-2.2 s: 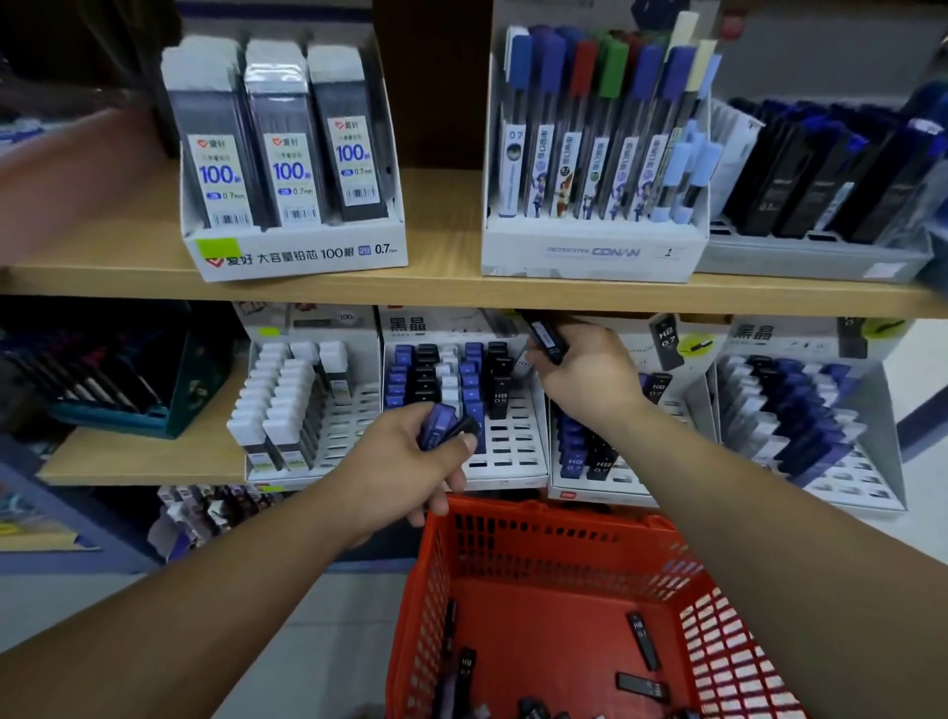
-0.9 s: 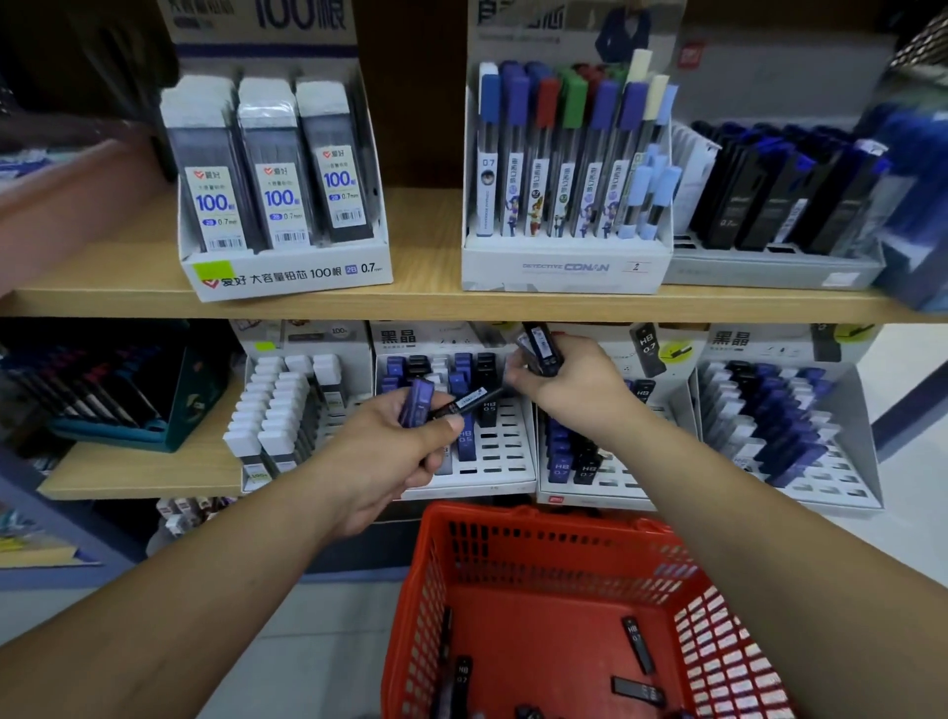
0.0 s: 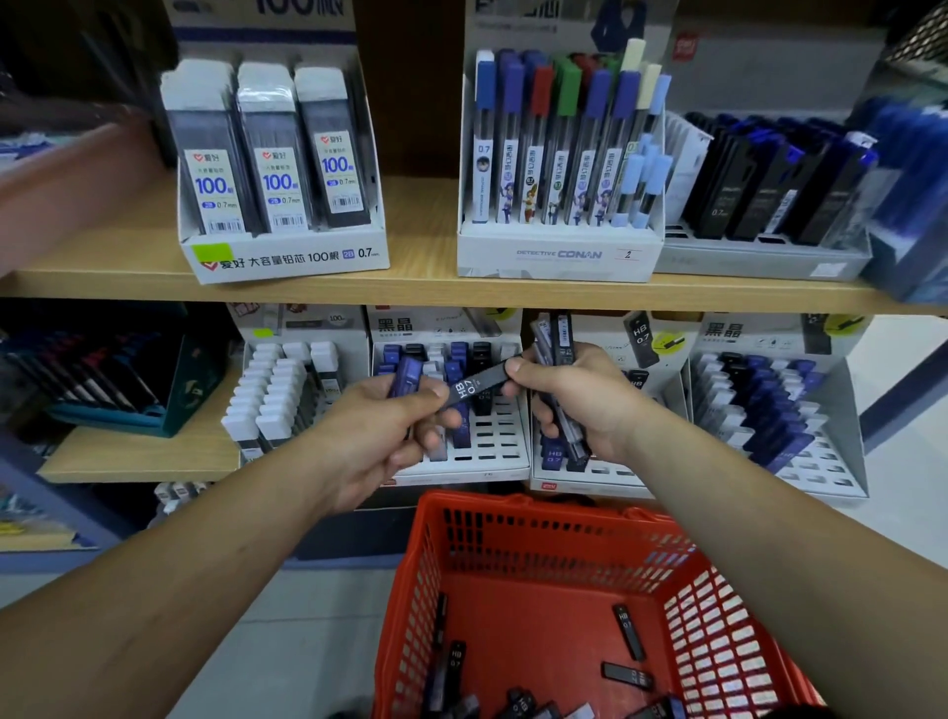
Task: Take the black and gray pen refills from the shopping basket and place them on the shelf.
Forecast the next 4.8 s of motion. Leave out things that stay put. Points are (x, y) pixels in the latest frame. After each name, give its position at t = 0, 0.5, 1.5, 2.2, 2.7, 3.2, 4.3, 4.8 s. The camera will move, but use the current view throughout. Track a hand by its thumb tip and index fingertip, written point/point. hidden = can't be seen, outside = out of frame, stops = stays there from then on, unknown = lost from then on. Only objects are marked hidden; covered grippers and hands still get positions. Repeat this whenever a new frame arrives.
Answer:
bunch of black and gray refill cases: (560, 378) (572, 386) (881, 354) (787, 355) (757, 355) (742, 365) (628, 353) (623, 351)
black refill case: (483, 383) (522, 424) (818, 371) hidden hidden hidden hidden hidden
blue refill case: hidden (473, 371) (735, 418) (692, 398) (692, 398) (673, 403) (621, 385) (620, 388)
blue refill case: (406, 377) (456, 365) (716, 422) (668, 401) (665, 399) (624, 381) (575, 386) (569, 386)
left hand: (442, 389)/(443, 396) (500, 377)/(487, 401) (744, 426)/(744, 443) (687, 421)/(694, 422) (685, 420)/(691, 419) (651, 402)/(661, 400) (584, 384)/(581, 381) (574, 374)/(576, 363)
right hand: (507, 367)/(515, 375) (518, 407)/(524, 394) (817, 374)/(843, 367) (761, 388)/(767, 379) (752, 372)/(752, 367) (710, 404)/(701, 386) (635, 373)/(630, 350) (625, 374)/(620, 350)

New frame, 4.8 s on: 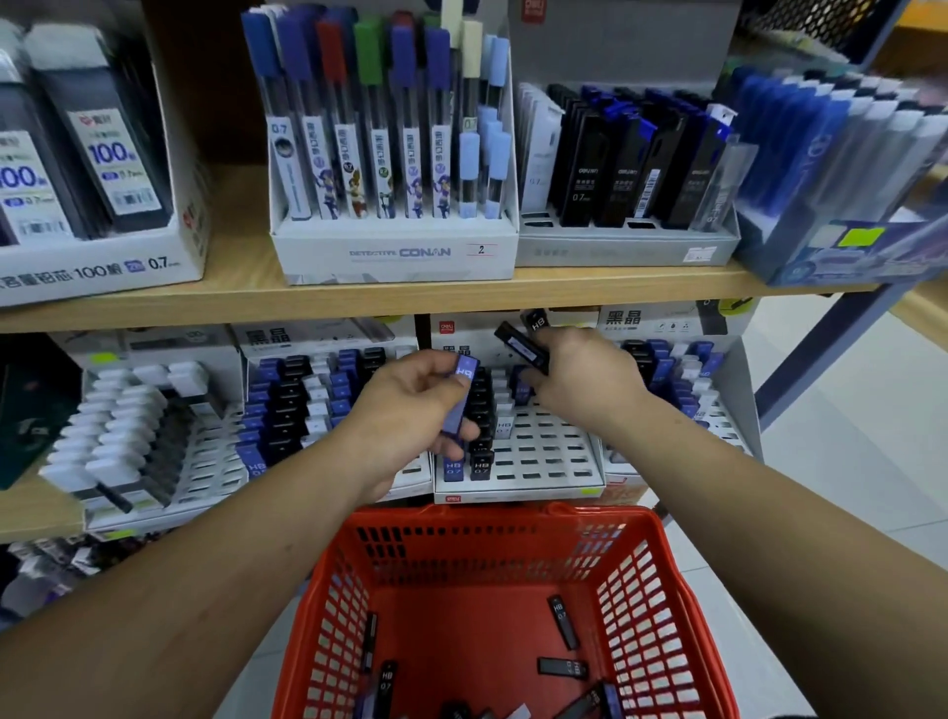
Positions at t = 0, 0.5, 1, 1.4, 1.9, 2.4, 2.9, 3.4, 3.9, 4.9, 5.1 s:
bunch of black and gray refill cases: (523, 347) (649, 433) (670, 438) (676, 430) (679, 415) (677, 402) (692, 392) (704, 389) (655, 405) (846, 434) (860, 441)
blue refill case: (461, 391) (506, 392) (520, 367) (519, 379) hidden hidden hidden hidden hidden hidden hidden
blue refill case: hidden hidden hidden hidden hidden hidden (574, 413) (555, 382) (528, 385) (640, 382) (702, 369)
black refill case: hidden hidden hidden hidden hidden (634, 408) (599, 411) (596, 399) (552, 411) (780, 417) (795, 420)
left hand: (464, 379)/(468, 366) (503, 392)/(511, 372) (517, 365)/(516, 351) (524, 384)/(531, 373) (514, 386)/(527, 383) (632, 442)/(609, 422) (581, 425)/(589, 418) (523, 384)/(532, 379) (500, 387)/(512, 378) (613, 377)/(617, 370) (682, 351)/(684, 351)
right hand: (525, 371)/(520, 346) (577, 426)/(584, 423) (612, 419)/(607, 411) (631, 400)/(627, 385) (637, 391)/(636, 365) (642, 377)/(629, 343) (633, 382)/(620, 364) (645, 381)/(637, 372) (582, 436)/(582, 424) (782, 417)/(800, 423) (798, 430)/(802, 437)

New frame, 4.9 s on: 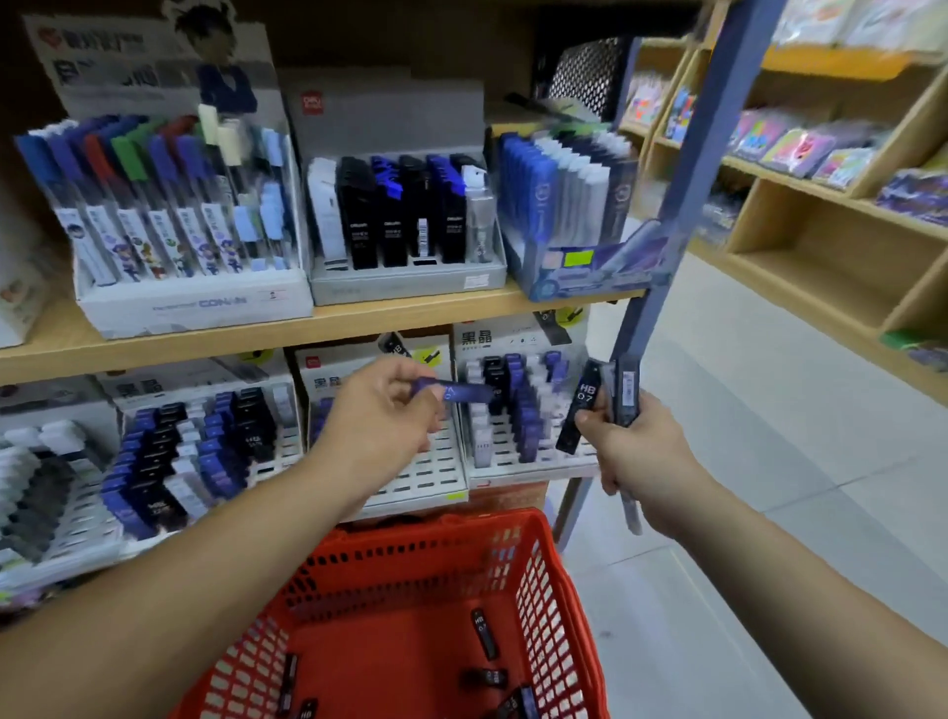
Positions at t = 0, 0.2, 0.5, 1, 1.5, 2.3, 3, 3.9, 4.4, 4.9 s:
bunch of black and gray refill cases: (627, 415) (649, 421) (665, 420) (665, 418) (629, 410) (643, 414) (620, 395) (599, 420) (596, 450) (619, 422)
blue refill case: (456, 391) (511, 374) (565, 373) (564, 386) hidden hidden hidden hidden hidden hidden
black refill case: (579, 408) (600, 409) (616, 413) (612, 411) (568, 404) (502, 401) hidden hidden hidden hidden
gray refill case: hidden hidden hidden hidden hidden hidden (580, 428) (519, 437) (503, 434) (530, 409)
left hand: (433, 389)/(436, 383) (493, 361)/(494, 361) (555, 361)/(559, 358) (561, 367)/(569, 369) (552, 362)/(578, 349) (501, 387)/(505, 383) (578, 461)/(544, 452) (507, 467)/(517, 430) (461, 408)/(476, 428) (508, 391)/(508, 391)
right hand: (584, 408)/(591, 411) (602, 417)/(609, 423) (616, 421)/(623, 431) (614, 416)/(616, 414) (576, 415)/(577, 410) (592, 395)/(585, 406) (571, 397)/(563, 371) (558, 438)/(552, 437) (574, 376)/(593, 449) (621, 381)/(603, 426)

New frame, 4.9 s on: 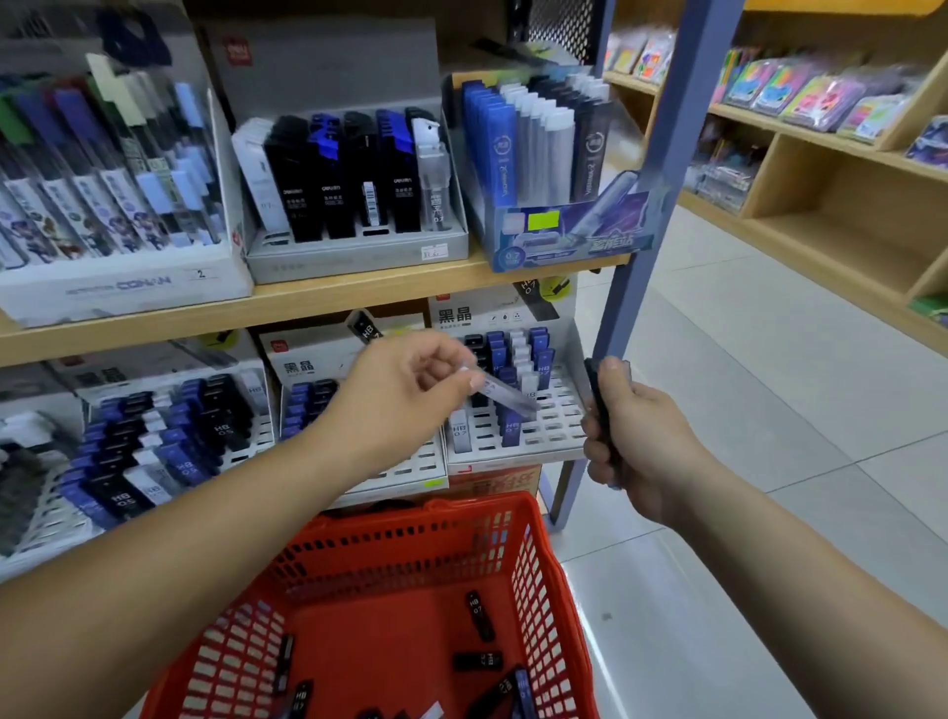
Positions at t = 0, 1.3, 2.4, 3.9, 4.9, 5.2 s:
bunch of black and gray refill cases: (603, 403) (611, 429) (516, 449) (469, 420) hidden hidden
black refill case: hidden (603, 435) (412, 449) hidden hidden hidden
gray refill case: hidden hidden hidden (440, 441) (316, 416) (335, 433)
left hand: (476, 373)/(476, 373) (569, 418)/(581, 402) (414, 427)/(420, 386) (415, 441)/(437, 417) (296, 402)/(305, 376) (332, 420)/(325, 421)
right hand: (605, 359)/(585, 408) (591, 414)/(569, 429) (497, 455)/(469, 438) (441, 430)/(439, 453) (401, 431)/(379, 431) (411, 440)/(404, 426)

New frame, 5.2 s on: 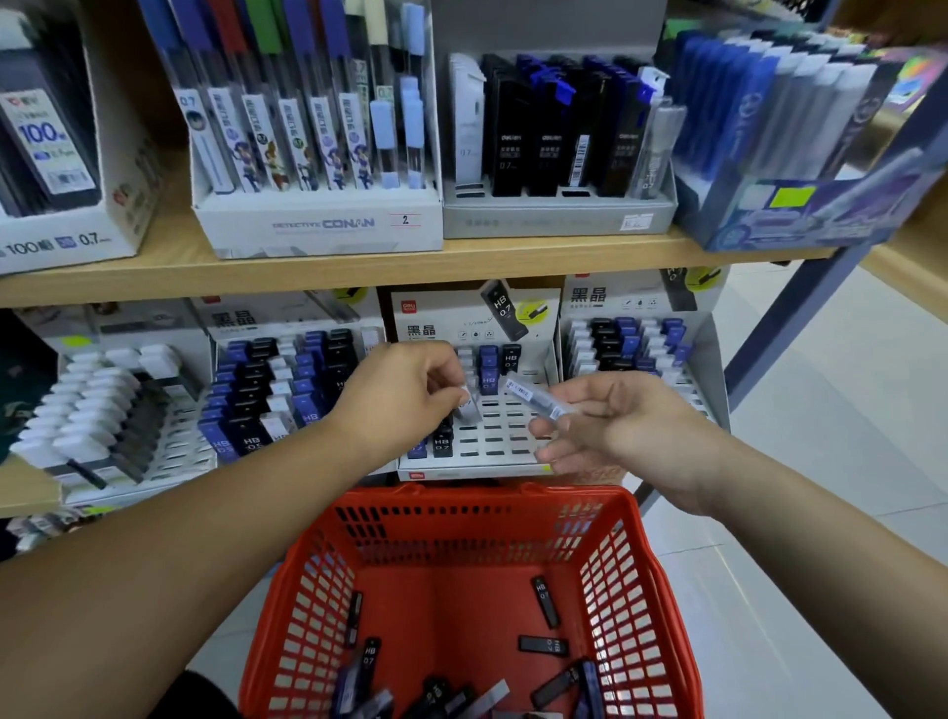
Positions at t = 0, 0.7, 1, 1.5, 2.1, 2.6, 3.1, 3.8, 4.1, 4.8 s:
gray refill case: (538, 399) (526, 408) (515, 405) (476, 414) (476, 419) (466, 414) stops
left hand: (462, 392)/(458, 391) (466, 393)/(476, 393) (432, 389)/(443, 375) (398, 414)/(404, 398) (377, 446)/(384, 416) (479, 624)/(477, 621) (482, 704)/(481, 693) outside/(392, 646) outside/(404, 635) outside/(429, 684)
right hand: (555, 423)/(543, 406) (553, 401)/(542, 401) (529, 396)/(525, 391) (483, 410)/(479, 408) (467, 423)/(464, 397) (561, 595)/(579, 574) (649, 608)/(680, 591) (519, 680)/(586, 636) (528, 657)/(566, 639) (568, 694)/(566, 683)

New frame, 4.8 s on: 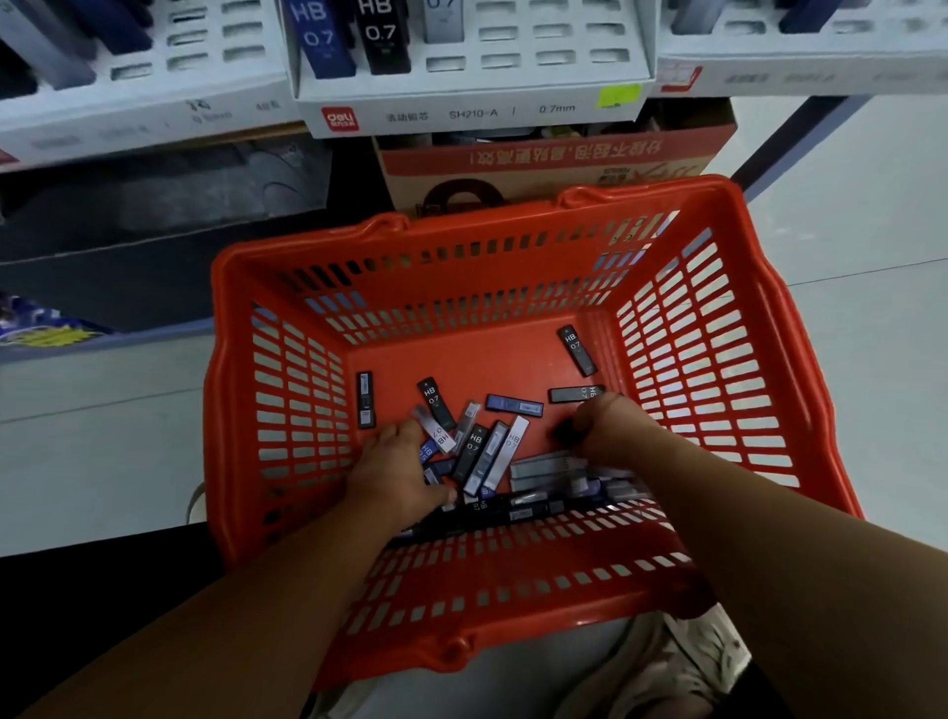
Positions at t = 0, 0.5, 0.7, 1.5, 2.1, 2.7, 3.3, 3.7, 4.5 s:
handful of mixed refill cases: hidden hidden hidden hidden hidden hidden (446, 377) (454, 378) (425, 389)
handful of mixed refill cases: hidden hidden hidden hidden hidden (530, 372) (560, 363) (577, 351) (505, 356)
left hand: (457, 492)/(421, 432) (466, 417)/(439, 388) (462, 426)/(404, 361) (529, 478)/(458, 370) (468, 425)/(418, 378) (474, 403)/(443, 378) (425, 401)/(432, 380) (448, 392)/(438, 393) (424, 397)/(422, 396)
right hand: (574, 439)/(572, 428) (574, 381)/(581, 369) (522, 381)/(578, 330) (528, 456)/(532, 351) (501, 417)/(521, 370) (505, 400)/(529, 388) (554, 384)/(573, 372) (554, 374)/(559, 360) (481, 375)/(498, 377)

